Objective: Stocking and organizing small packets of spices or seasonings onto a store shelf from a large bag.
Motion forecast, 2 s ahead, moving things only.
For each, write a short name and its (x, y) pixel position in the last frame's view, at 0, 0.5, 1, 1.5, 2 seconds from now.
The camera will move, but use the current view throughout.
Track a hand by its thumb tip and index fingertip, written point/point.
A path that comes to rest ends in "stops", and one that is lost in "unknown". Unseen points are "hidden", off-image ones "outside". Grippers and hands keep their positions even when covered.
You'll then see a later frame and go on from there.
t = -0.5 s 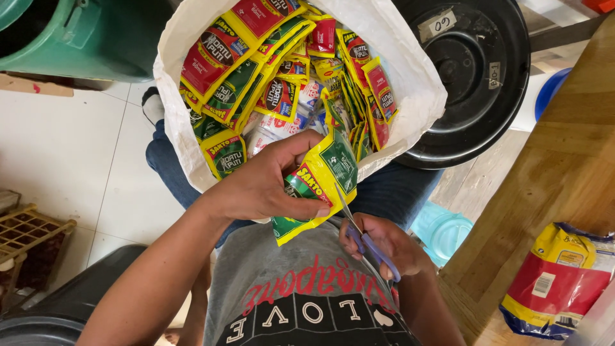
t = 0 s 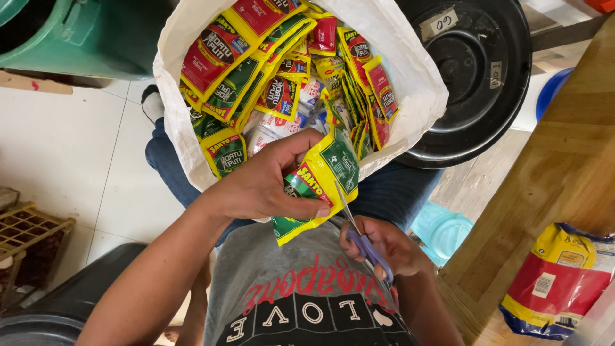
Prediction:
left hand: (326, 212)/(339, 161) (325, 218)/(339, 162) (325, 225)/(341, 169) (327, 231)/(344, 170) (329, 232)/(346, 172)
right hand: (381, 277)/(353, 247) (375, 280)/(351, 250) (378, 278)/(348, 247) (377, 276)/(337, 237) (370, 274)/(337, 235)

